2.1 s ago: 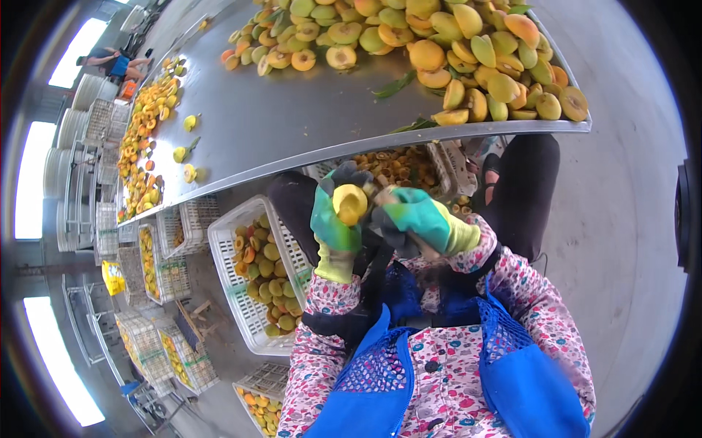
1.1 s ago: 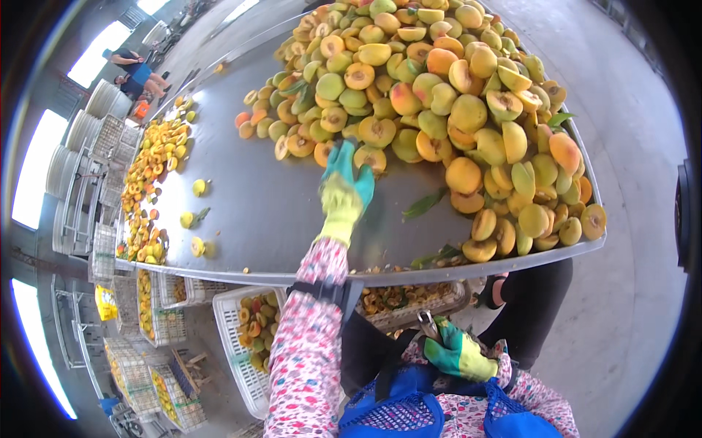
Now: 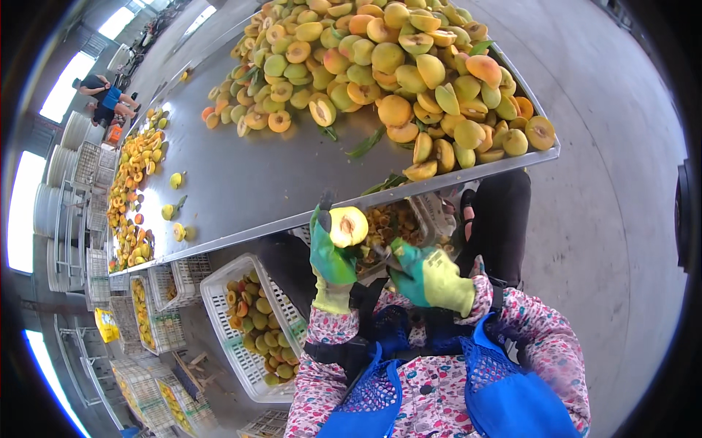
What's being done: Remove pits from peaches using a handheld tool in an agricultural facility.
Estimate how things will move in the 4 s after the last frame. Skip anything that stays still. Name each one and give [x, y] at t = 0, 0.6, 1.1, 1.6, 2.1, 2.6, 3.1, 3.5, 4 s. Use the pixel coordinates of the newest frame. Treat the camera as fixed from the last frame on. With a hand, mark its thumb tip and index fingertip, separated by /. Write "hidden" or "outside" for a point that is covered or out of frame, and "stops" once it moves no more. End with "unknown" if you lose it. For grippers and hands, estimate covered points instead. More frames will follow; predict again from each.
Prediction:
wooden-handled pitting tool: [389, 257] [376, 242] [380, 247] [389, 252] [396, 263] [394, 264] [397, 269] stops
yellow peach half: [347, 227] [361, 240] [369, 238] [383, 250] [389, 258] [386, 253] [389, 264] [402, 265] [403, 262]
left hand: [320, 218]/[339, 206] [365, 232]/[351, 225] [375, 228]/[359, 212] [376, 223]/[383, 223] [383, 230]/[390, 221] [380, 226]/[390, 227] [396, 245]/[393, 231] [392, 256]/[398, 245] [409, 243]/[409, 239]
right hand: [396, 280]/[393, 251] [392, 268]/[390, 247] [387, 273]/[393, 255] [406, 275]/[408, 261] [406, 289]/[404, 286] [398, 281]/[403, 266] [404, 296]/[408, 301] [419, 290]/[422, 283] [411, 291]/[417, 276]

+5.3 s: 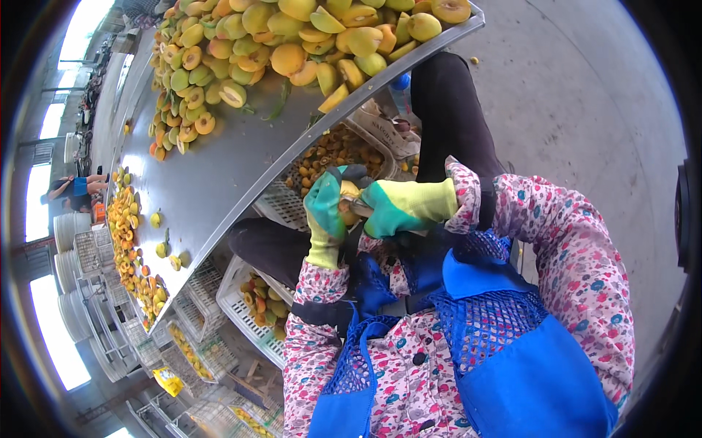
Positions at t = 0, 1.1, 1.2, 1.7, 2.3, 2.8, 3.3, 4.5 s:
wooden-handled pitting tool: [362, 209] [366, 216] [370, 217] [370, 202] [334, 220] [366, 199] [391, 191] [306, 160]
yellow peach half: [349, 203] [354, 202] [360, 203] [311, 212] [317, 214] [285, 223] hidden hidden
yellow peach half: [233, 94] [233, 94] [233, 94] [233, 94] [233, 94] [233, 94] [233, 94] [286, 163]
left hand: [345, 177]/[355, 171] [331, 180]/[355, 169] [335, 186]/[356, 173] [271, 209]/[297, 184] [287, 213]/[309, 189] [257, 222]/[271, 192] [266, 323]/[269, 325] [274, 167]/[275, 153]
right hand: [378, 234]/[391, 233] [368, 238]/[379, 245] [369, 238]/[376, 247] [369, 213]/[373, 209] [340, 239]/[344, 231] [390, 223]/[385, 213] [390, 195]/[396, 186] [319, 181]/[316, 165]

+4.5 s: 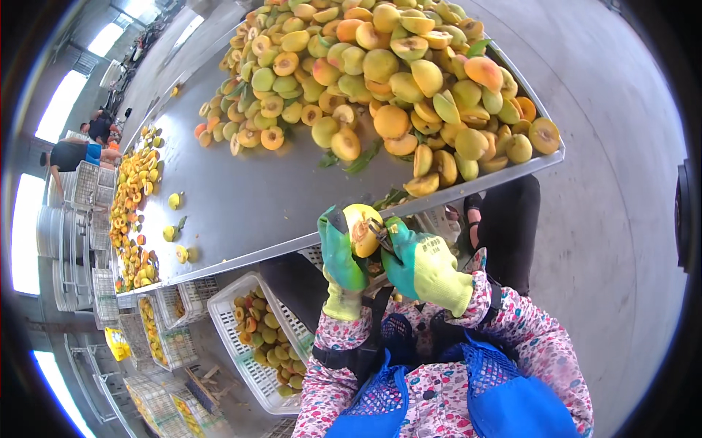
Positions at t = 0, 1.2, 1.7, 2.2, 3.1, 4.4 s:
wooden-handled pitting tool: [383, 235] [391, 264] [401, 272] [412, 288] [402, 293] [416, 241]
yellow peach half: [362, 229] [385, 249] [390, 258] [404, 278] [390, 273] hidden
yellow peach half: [346, 145] [346, 145] [346, 145] [346, 145] [346, 145] [342, 166]
left hand: [347, 226]/[349, 212] [377, 236]/[371, 217] [384, 243]/[382, 225] [400, 254]/[413, 243] [386, 268]/[388, 247] [342, 151]/[328, 155]
right hand: [389, 259]/[392, 244] [396, 285]/[401, 269] [400, 294]/[406, 299] [419, 308]/[419, 311] [402, 302]/[398, 318] [420, 271]/[417, 258]

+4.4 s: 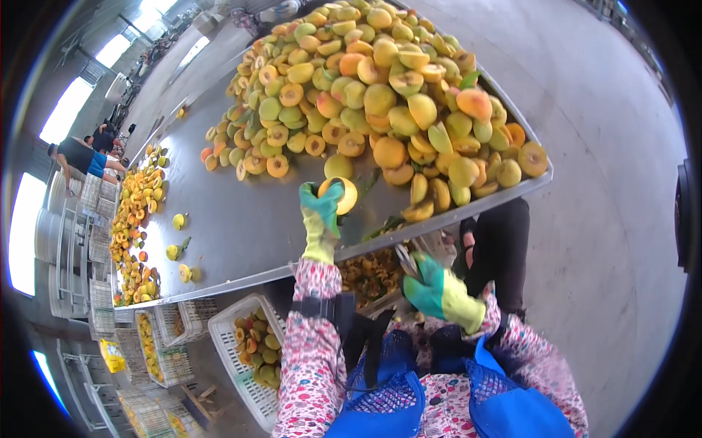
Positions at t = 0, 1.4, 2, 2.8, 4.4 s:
wooden-handled pitting tool: [408, 264] [380, 271] [395, 290] [391, 307] [389, 325]
yellow peach half: [339, 196] [371, 255] [377, 270] [380, 290] [380, 312]
left hand: [339, 181]/[326, 185] [347, 238]/[364, 232] [380, 264]/[371, 244] [379, 282]/[378, 268] [375, 304]/[371, 288]
right hand: [413, 291]/[409, 279] [395, 297]/[400, 283] [394, 309]/[402, 315] [388, 320]/[400, 331] [388, 339]/[400, 348]

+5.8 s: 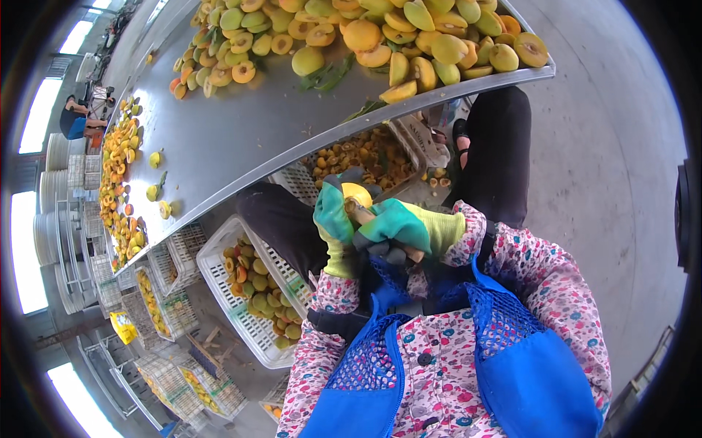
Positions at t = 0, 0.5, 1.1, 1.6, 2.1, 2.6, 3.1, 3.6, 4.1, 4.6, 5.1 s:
wooden-handled pitting tool: [364, 217] [374, 223] [359, 201] [360, 211] [391, 176] [393, 184] [438, 170] [374, 163] [365, 171] stops
yellow peach half: [355, 200] [368, 209] [344, 184] [349, 192] [342, 194] [237, 268] hidden hidden hidden hidden hidden
yellow peach half: [398, 92] [398, 92] [398, 92] [398, 92] [398, 92] [398, 92] [380, 86] [344, 150] [355, 157] [362, 153] [362, 151]
left hand: [337, 184]/[354, 179] [351, 194]/[365, 191] [323, 189]/[336, 168] [327, 187]/[348, 173] [318, 192]/[339, 173] [235, 259]/[225, 250] [411, 85]/[388, 97] [335, 146]/[333, 123] [336, 149]/[334, 132] [345, 150]/[343, 133] [341, 141]/[348, 131]
right hand: [362, 234]/[373, 248] [372, 230]/[382, 245] [355, 217]/[357, 236] [357, 215]/[362, 238] [388, 191]/[386, 196] [390, 202]/[395, 208] [429, 182]/[425, 181] [376, 179]/[374, 161] [373, 195]/[381, 179] [375, 206]/[380, 180] [373, 209]/[373, 193]

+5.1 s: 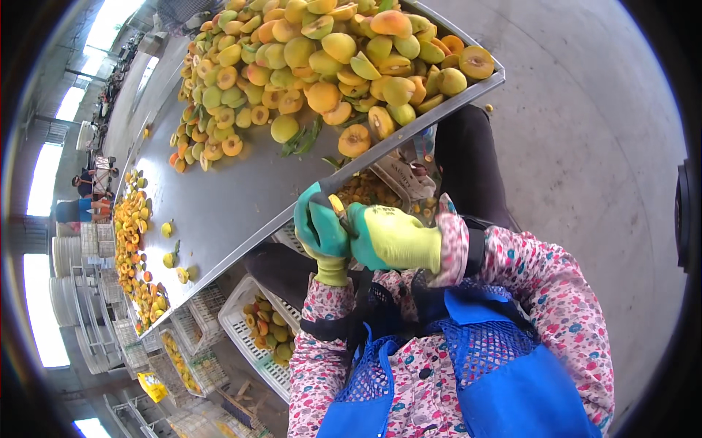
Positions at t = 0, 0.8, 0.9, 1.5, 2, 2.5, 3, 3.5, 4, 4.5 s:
wooden-handled pitting tool: [347, 223] [364, 220] [365, 223] [373, 234] [359, 234] [320, 249] [331, 246] [377, 240] [417, 213] [355, 198]
yellow peach half: [336, 206] [354, 210] [355, 213] [360, 229] [330, 220] [294, 246] [321, 232] hidden hidden hidden
orange peach half: [354, 140] [354, 140] [354, 140] [354, 140] [354, 140] [354, 140] [354, 140] [354, 140] [345, 133] [318, 190]
left hand: [318, 200]/[324, 189] [342, 191]/[358, 185] [344, 194]/[361, 187] [345, 204]/[362, 192] [314, 214]/[323, 191] [269, 238]/[286, 215] [308, 225]/[316, 213] [239, 308]/[233, 305] [360, 140]/[337, 129] [333, 203]/[314, 184]
right hand: [357, 253]/[357, 239] [375, 246]/[383, 248] [376, 249]/[383, 250] [380, 259]/[383, 264] [368, 234]/[360, 261] [323, 264]/[332, 267] [328, 247]/[340, 269] [388, 254]/[391, 250] [415, 227]/[418, 226] [361, 211]/[367, 198]

